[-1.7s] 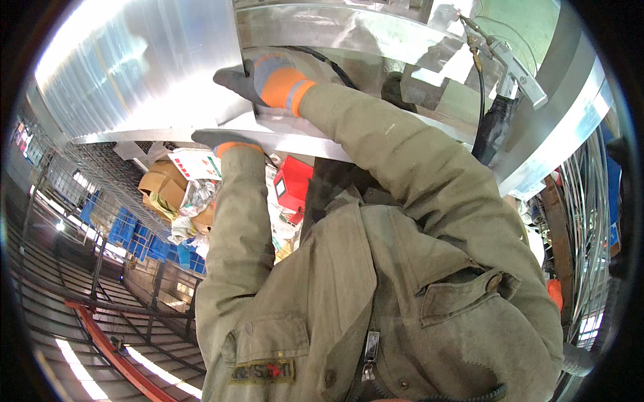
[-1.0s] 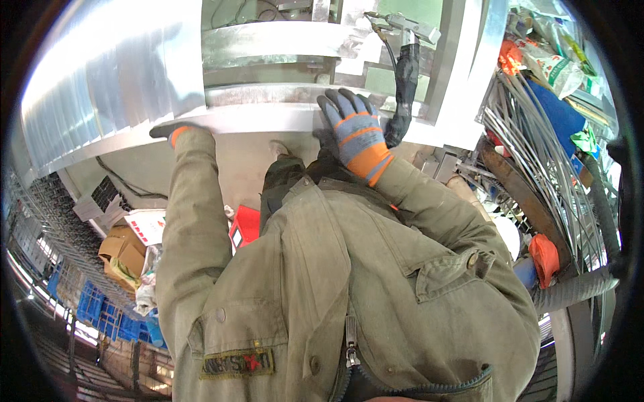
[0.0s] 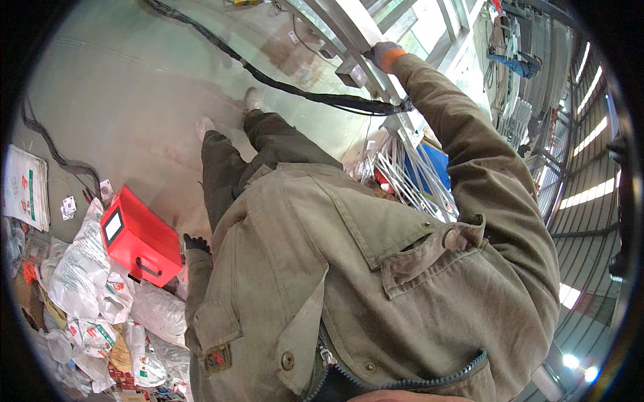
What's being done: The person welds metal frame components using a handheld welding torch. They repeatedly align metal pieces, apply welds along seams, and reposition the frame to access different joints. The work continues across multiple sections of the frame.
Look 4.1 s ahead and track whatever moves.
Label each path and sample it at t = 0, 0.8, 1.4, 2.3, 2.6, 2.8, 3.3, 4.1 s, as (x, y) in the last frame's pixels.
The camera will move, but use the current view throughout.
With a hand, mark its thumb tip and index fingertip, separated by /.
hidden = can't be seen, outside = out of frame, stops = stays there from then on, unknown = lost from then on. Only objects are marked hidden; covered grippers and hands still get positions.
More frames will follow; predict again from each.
left hand: (177, 228)/(188, 229) (106, 129)/(116, 137) (60, 118)/(74, 122) unknown
right hand: (366, 55)/(377, 56) (322, 22)/(333, 28) unknown

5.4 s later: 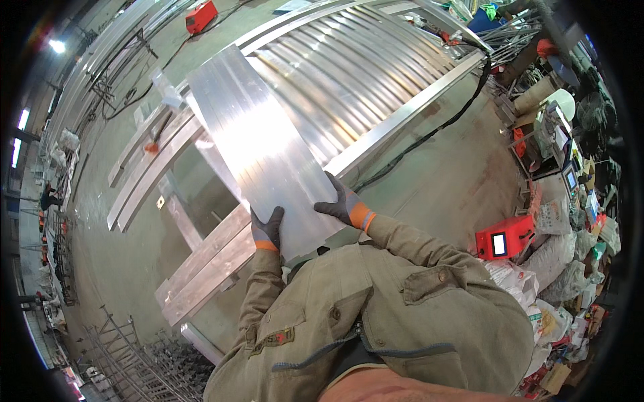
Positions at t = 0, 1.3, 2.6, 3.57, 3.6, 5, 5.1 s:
bundle of aluminum slats: (262, 149) (405, 60) (402, 53) stops
aluminum slat: hidden hidden (434, 31) (417, 37) (417, 37) (436, 53) (436, 53)
left hand: (280, 207)/(262, 197) (416, 92)/(390, 97) (458, 58)/(451, 62) (447, 60)/(440, 66) stops
right hand: (316, 206)/(327, 171) (445, 83)/(439, 72) (459, 52)/(452, 55) (444, 58)/(439, 62) (444, 58)/(439, 62) (447, 55)/(451, 60) (447, 55)/(451, 61)

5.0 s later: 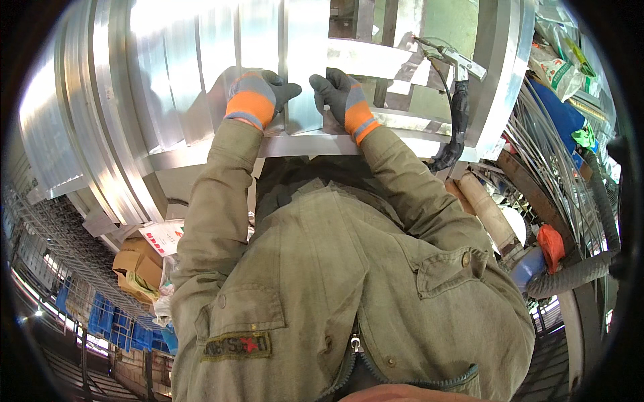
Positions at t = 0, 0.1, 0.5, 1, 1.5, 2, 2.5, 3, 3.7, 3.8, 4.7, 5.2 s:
handheld welding torch: (459, 61) (459, 61) (459, 61) (459, 61) (459, 61) (459, 61) (461, 61) (483, 66) (381, 120) (371, 116) (355, 113) (353, 104)
aluminum slat: (306, 48) (305, 47) (306, 33) outside outside (312, 49) (315, 55) (312, 60) (307, 60) stops
left hand: (295, 89)/(278, 91) (297, 90)/(277, 88) (295, 94)/(274, 90) (289, 93)/(272, 93) (287, 92)/(271, 91) (289, 88)/(270, 88) (287, 85)/(269, 88) (284, 83)/(268, 82) (287, 79)/(269, 84) stops
right hand: (311, 77)/(319, 89) (310, 78)/(318, 90) (311, 81)/(316, 84) (307, 81)/(308, 85) (307, 80)/(311, 86) (464, 108)/(476, 106) (458, 76)/(452, 81) (478, 88)/(468, 80) (397, 143)/(379, 126) (390, 138)/(373, 123) (377, 135)/(365, 119) (384, 114)/(375, 100)

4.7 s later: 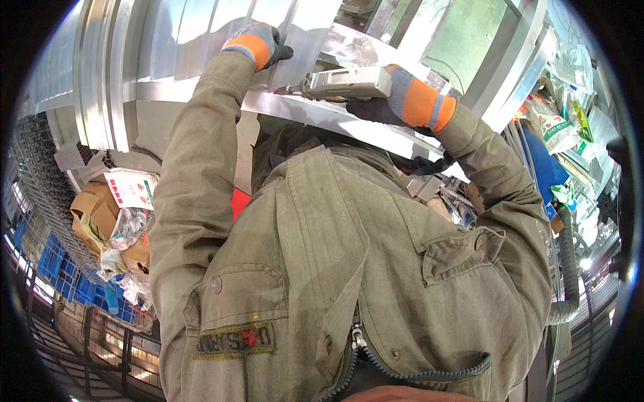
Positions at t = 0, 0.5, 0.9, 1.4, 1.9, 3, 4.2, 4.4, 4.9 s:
handheld welding torch: (340, 83) (341, 82) (342, 84) (347, 85) (353, 87) (362, 89) (464, 124) (459, 130) (404, 117)
aluminum slat: (309, 25) (309, 25) (309, 26) (309, 26) (309, 26) (308, 27) outside stops
aluminum slat: hidden hidden hidden hidden hidden hidden hidden outside (131, 11)
left hand: (290, 52)/(273, 49) (289, 53)/(274, 48) (284, 52)/(272, 45) (283, 49)/(273, 42) (277, 51)/(269, 42) (262, 51)/(271, 42) (188, 59)/(166, 53) (140, 87)/(120, 84) (156, 87)/(143, 82)
right hand: (355, 111)/(348, 94) (368, 100)/(363, 85) (379, 99)/(375, 86) (382, 100)/(376, 89) (386, 102)/(377, 93) (394, 102)/(386, 90) (431, 150)/(434, 129) (419, 145)/(425, 125) (413, 146)/(425, 128)

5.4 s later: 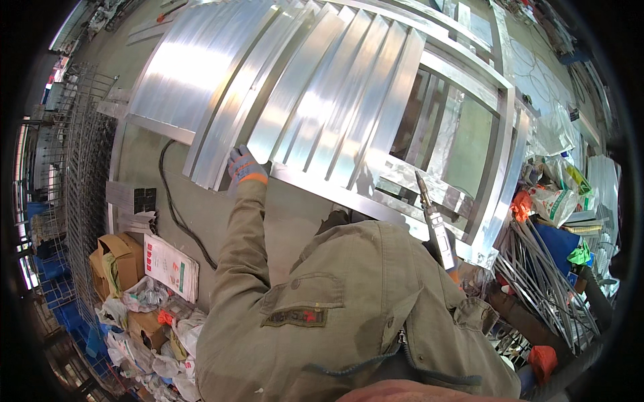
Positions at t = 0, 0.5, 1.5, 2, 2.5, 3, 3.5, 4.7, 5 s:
handheld welding torch: (437, 227) (453, 235) (466, 239) (465, 237) (463, 236) (469, 227) (464, 245) (477, 232) (500, 227)
aluminum slat: (292, 82) (347, 104) (408, 120) (406, 118) (405, 116) (411, 112) (401, 138) (394, 155) (390, 156)
left hand: (269, 162)/(241, 146) (343, 170)/(343, 164) (384, 162)/(378, 154) (382, 159)/(375, 151) (380, 159)/(374, 152) (388, 160)/(381, 153) (389, 161)/(378, 155) (382, 160)/(372, 156) (380, 162)/(369, 156)
right hand: (438, 247)/(449, 233) (441, 246)/(452, 232) (456, 249)/(468, 235) (456, 246)/(466, 233) (454, 245)/(464, 232) (448, 237)/(456, 226) (449, 252)/(455, 242) (461, 245)/(463, 238) (488, 244)/(488, 240)

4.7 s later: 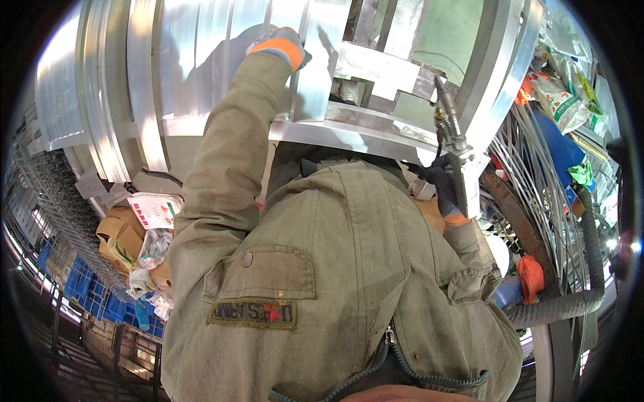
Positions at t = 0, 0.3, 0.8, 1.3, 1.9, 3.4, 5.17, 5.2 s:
handheld welding torch: (459, 156) (493, 156) (425, 116) (375, 105) (366, 107) (365, 108) (383, 113) (384, 113)
aluminum slat: (323, 40) (319, 42) (316, 44) (316, 47) stops
right hand: (433, 171)/(437, 160) (473, 175)/(474, 169) (436, 143)/(427, 116) (392, 127)/(384, 113) (385, 129)/(375, 117) (392, 124)/(390, 115) (404, 134)/(398, 125) (408, 135)/(403, 125)

